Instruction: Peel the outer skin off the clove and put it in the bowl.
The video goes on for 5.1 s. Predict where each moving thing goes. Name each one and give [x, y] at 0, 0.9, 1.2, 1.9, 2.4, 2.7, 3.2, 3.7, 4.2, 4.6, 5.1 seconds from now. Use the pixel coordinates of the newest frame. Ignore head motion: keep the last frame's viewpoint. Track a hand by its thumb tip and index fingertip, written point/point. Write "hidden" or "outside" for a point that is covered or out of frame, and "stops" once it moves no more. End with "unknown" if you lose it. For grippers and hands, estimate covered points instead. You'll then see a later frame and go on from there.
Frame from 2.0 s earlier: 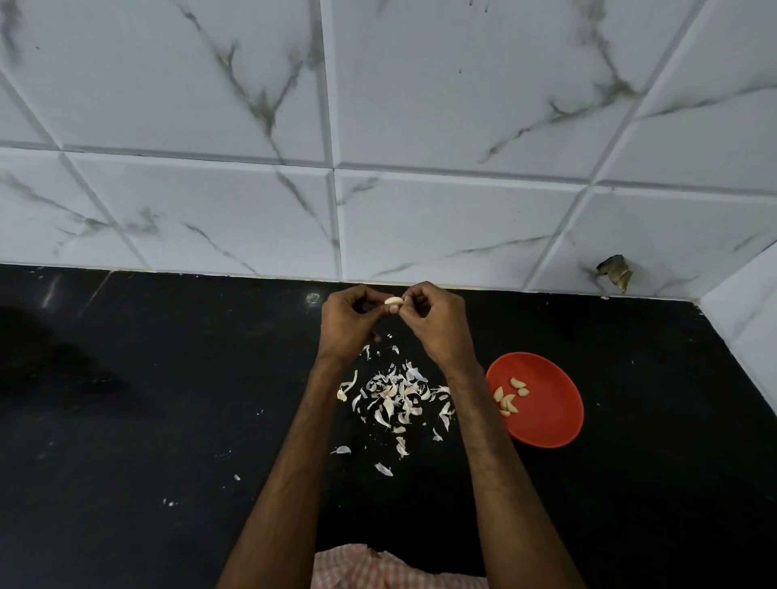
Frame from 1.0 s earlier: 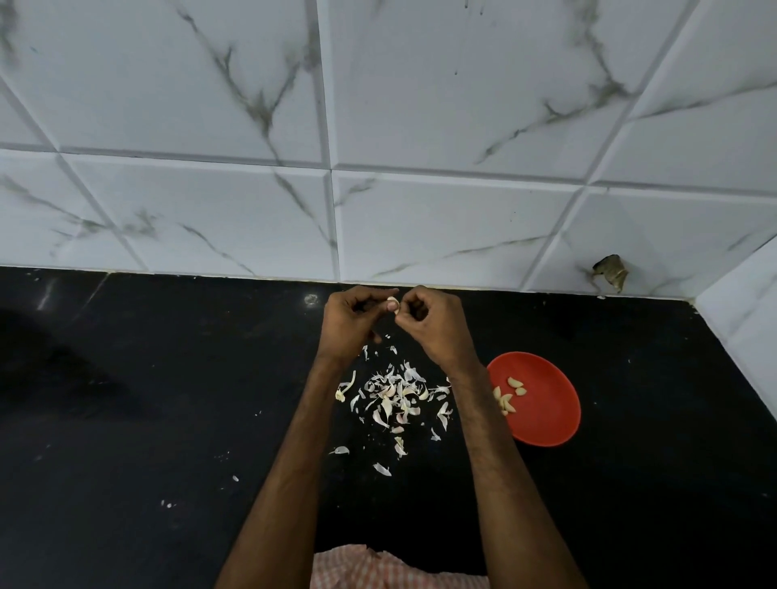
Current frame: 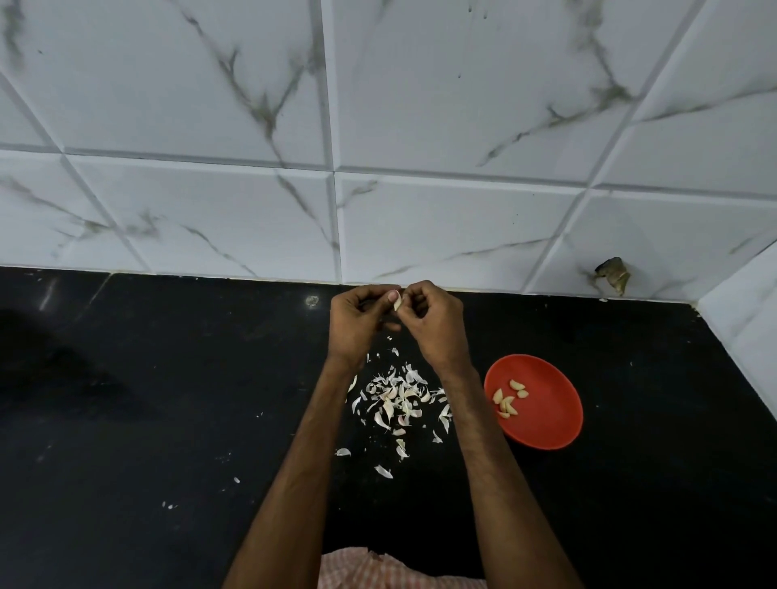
garlic clove: [397, 301] [397, 294] [389, 290] [396, 309] [407, 312] [405, 303] [475, 369] [504, 386] stops
left hand: [393, 296]/[396, 293] [394, 299]/[398, 287] [387, 293]/[395, 282] [391, 313]/[392, 310] [401, 316]/[402, 320] [400, 308]/[402, 314] [456, 349]/[460, 336] [392, 408]/[392, 396] [380, 392]/[383, 386] [389, 392]/[390, 390] [392, 382]/[395, 379]
right hand: [400, 301]/[405, 301] [400, 299]/[403, 301] [414, 289]/[409, 306] [399, 311]/[393, 316] [407, 316]/[411, 329] [434, 309]/[426, 322] [500, 351]/[476, 347] [458, 383]/[451, 366] [404, 386]/[399, 379] [393, 383]/[396, 384] [398, 373]/[395, 382]

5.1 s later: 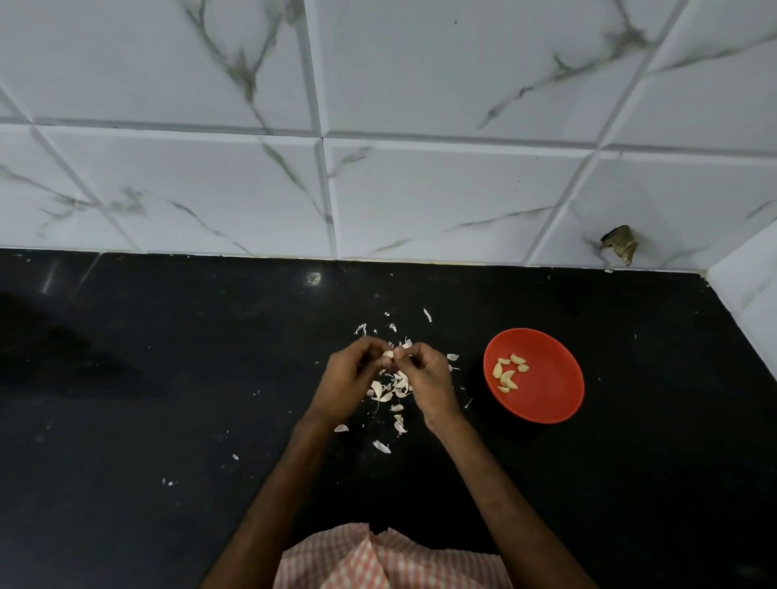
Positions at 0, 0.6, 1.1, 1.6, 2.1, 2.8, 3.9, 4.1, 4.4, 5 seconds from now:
garlic clove: [388, 355] [397, 346] [397, 337] [396, 334] [395, 340] [387, 329] stops
left hand: [388, 359]/[390, 356] [389, 341]/[397, 361] [390, 338]/[398, 342] [388, 345]/[394, 339] [384, 348]/[390, 347] [379, 335]/[383, 336] [379, 332]/[384, 331] [379, 327]/[385, 329] [380, 330]/[386, 327] [386, 336]/[390, 333]
right hand: [394, 349]/[391, 359] [398, 341]/[396, 348] [402, 340]/[403, 336] [402, 337]/[396, 336] [399, 340]/[392, 343] [396, 333]/[388, 335] [397, 330]/[391, 332] [397, 327]/[391, 328] [395, 323]/[389, 327] [399, 329]/[393, 332]

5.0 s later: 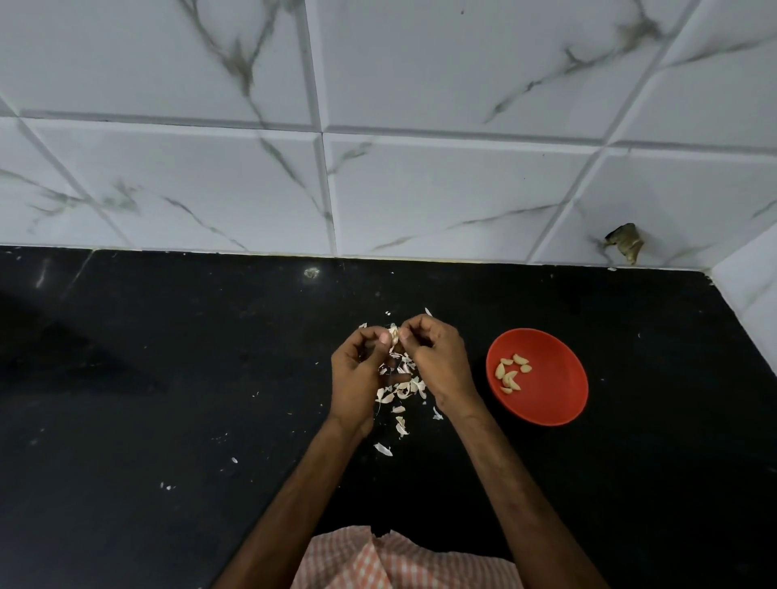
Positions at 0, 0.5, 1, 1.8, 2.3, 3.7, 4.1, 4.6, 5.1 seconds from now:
left hand: [388, 339]/[393, 336] [382, 339]/[391, 333] [387, 336]/[396, 334] [376, 329]/[386, 334] [384, 333]/[386, 327] [381, 333]/[387, 332] [374, 331]/[377, 331] [376, 334]/[384, 333] [383, 335]/[391, 336]
right hand: [401, 332]/[396, 335] [393, 332]/[395, 336] [399, 325]/[399, 324] [390, 325]/[397, 319] [397, 325]/[400, 315] [391, 329]/[406, 318] [404, 319]/[400, 310] [391, 330]/[388, 322] [401, 319]/[397, 311]

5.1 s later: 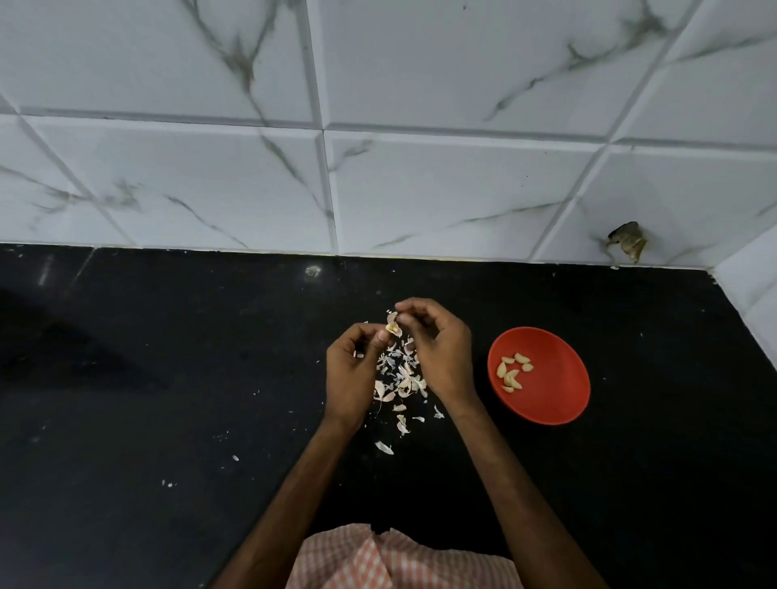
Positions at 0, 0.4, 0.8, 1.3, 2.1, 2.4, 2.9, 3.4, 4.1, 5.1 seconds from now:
garlic clove: [393, 328] [388, 329] [389, 332] [385, 324] [386, 331] [406, 323] [448, 338] [481, 357] [522, 380] [522, 380]
left hand: [384, 333]/[392, 334] [383, 331]/[381, 338] [379, 335]/[377, 342] [371, 331]/[372, 338] [380, 337]/[383, 344] [365, 340]/[367, 344] [358, 371]/[356, 361] [398, 394]/[397, 379] [387, 383]/[380, 379] [379, 377]/[380, 375]
right hand: [402, 317]/[398, 310] [397, 328]/[394, 319] [398, 330]/[391, 323] [384, 330]/[391, 313] [397, 329]/[393, 322] [407, 335]/[407, 317] [452, 348]/[454, 338] [509, 387]/[504, 376] [397, 376]/[392, 374] [389, 371]/[388, 373]

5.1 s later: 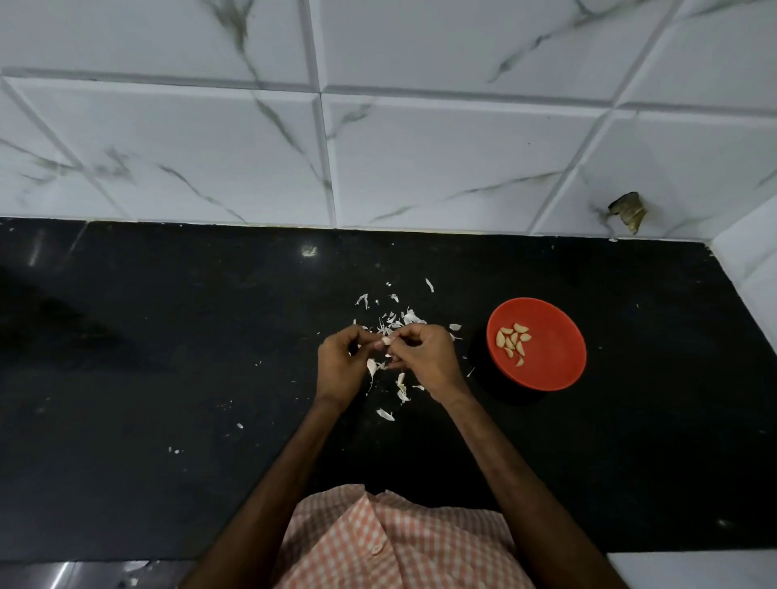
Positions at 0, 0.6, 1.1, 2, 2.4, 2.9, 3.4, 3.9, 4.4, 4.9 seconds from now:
garlic clove: [386, 341] [390, 330] [379, 322] [384, 322] [384, 328] [382, 326] [386, 316] stops
left hand: [380, 346]/[382, 343] [386, 337]/[392, 330] [370, 325]/[378, 319] [375, 321]/[384, 323] [378, 324]/[385, 335] [372, 315]/[380, 330] [381, 320]/[383, 319] stops
right hand: [390, 340]/[389, 342] [395, 328]/[394, 331] [387, 324]/[386, 328] [385, 322]/[390, 326] [391, 327]/[388, 330] [398, 327]/[392, 316] [390, 318]/[389, 317] [393, 324]/[390, 321] [392, 322]/[391, 313] [386, 321]/[385, 307]

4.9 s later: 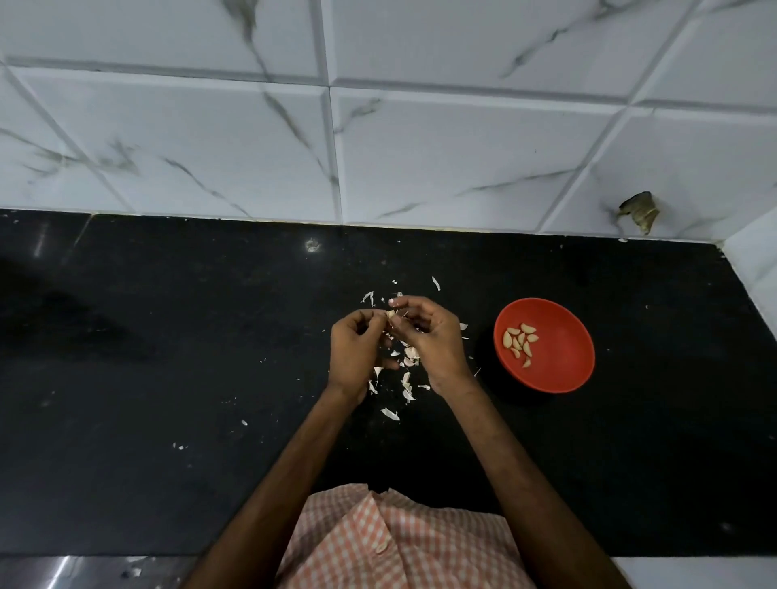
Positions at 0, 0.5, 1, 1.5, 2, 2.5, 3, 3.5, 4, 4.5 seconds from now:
left hand: [383, 316]/[393, 321] [397, 323]/[394, 320] [385, 318]/[389, 320] [378, 315]/[382, 317] [378, 320]/[368, 304] [393, 311]/[396, 313] [393, 311]/[396, 310] [399, 317]/[387, 323] [392, 313]/[401, 328] [398, 315]/[402, 334]
right hand: [393, 320]/[392, 307] [401, 317]/[404, 312] [398, 315]/[396, 304] [393, 317]/[390, 304] [401, 319]/[406, 311] [403, 316]/[408, 307] [409, 315]/[407, 310] [405, 319]/[405, 319] [408, 317]/[407, 311] [407, 314]/[406, 304]

